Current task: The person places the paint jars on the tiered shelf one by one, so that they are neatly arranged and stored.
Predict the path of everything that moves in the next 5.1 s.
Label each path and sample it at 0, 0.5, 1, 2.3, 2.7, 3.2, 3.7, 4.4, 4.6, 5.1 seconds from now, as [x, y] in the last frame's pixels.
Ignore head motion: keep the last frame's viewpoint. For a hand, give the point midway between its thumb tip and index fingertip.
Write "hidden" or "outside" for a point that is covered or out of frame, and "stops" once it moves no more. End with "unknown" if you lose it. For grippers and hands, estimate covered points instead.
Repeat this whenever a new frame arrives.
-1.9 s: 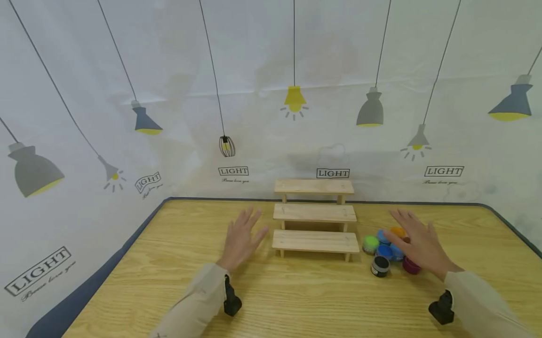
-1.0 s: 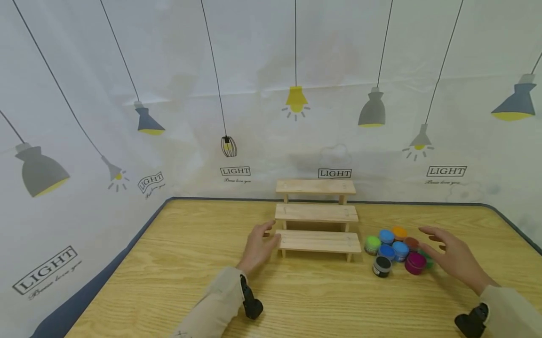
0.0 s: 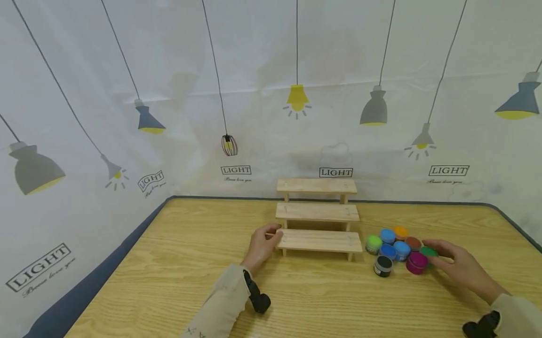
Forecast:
green paint jar: [429, 255] [429, 256] [429, 256] [417, 235] [384, 227] [353, 216] [322, 200] [295, 182] [292, 182] [290, 181]
right hand: [416, 245] [416, 248] [417, 249] [407, 228] [375, 221] [345, 210] [318, 195] [292, 180] [290, 179] [288, 179]

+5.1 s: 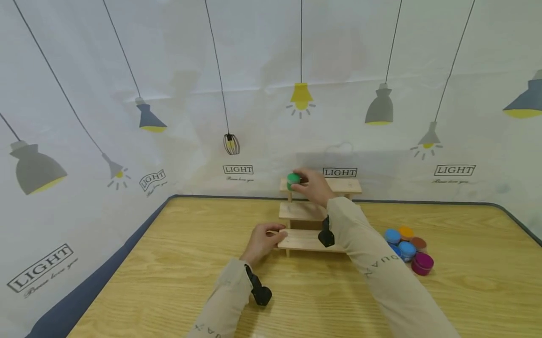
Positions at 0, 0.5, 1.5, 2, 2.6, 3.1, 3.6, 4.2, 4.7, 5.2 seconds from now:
right hand: [291, 178] [292, 179] [297, 176] [314, 194] [350, 200] [394, 220] [413, 240] [411, 253] [407, 259] [407, 260]

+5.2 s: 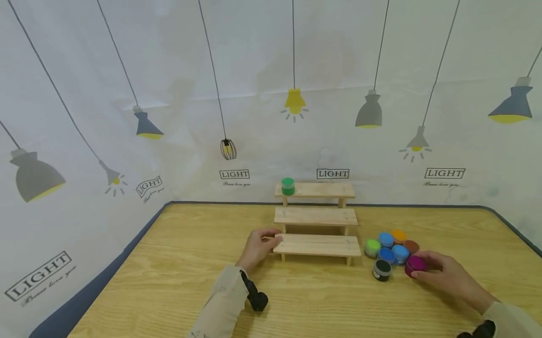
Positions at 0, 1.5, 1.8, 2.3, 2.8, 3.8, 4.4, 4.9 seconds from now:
magenta paint jar: [416, 267] [378, 235] [355, 227] [326, 209] [314, 196] [311, 185] stops
right hand: [404, 260] [372, 230] [349, 222] [322, 206] [310, 193] [307, 182] stops

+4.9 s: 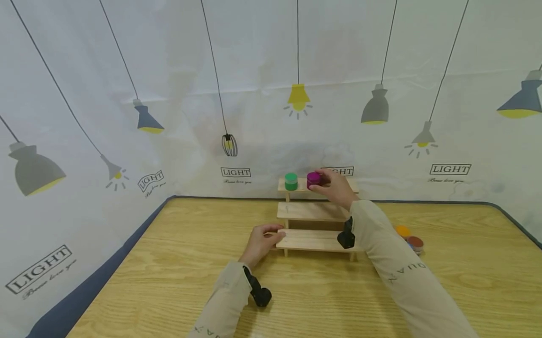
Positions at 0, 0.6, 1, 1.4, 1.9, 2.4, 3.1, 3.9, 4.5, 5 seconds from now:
reddish-brown paint jar: [415, 244] [415, 244] [415, 244] [415, 244] [415, 244] [415, 244] [415, 244] [416, 246] [419, 248] [422, 255]
right hand: [311, 178] [322, 177] [331, 185] [345, 197] [379, 211] [403, 223] [411, 235] [404, 239] [407, 243] [410, 249]

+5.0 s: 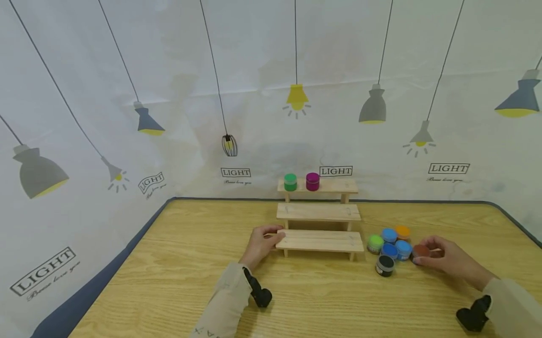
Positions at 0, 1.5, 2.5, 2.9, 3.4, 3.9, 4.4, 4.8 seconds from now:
reddish-brown paint jar: [420, 253] [425, 245] [388, 224] [365, 204] [345, 188] [339, 181] stops
right hand: [409, 248] [415, 239] [380, 218] [358, 201] [340, 185] [335, 178] stops

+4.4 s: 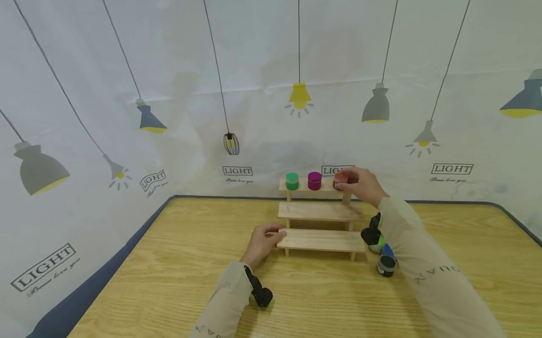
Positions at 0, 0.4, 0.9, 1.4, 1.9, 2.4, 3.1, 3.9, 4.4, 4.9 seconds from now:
right hand: [336, 178] [335, 179] [336, 178] [350, 177] [364, 185] [383, 206] [400, 230] [397, 241] [394, 242] [394, 244]

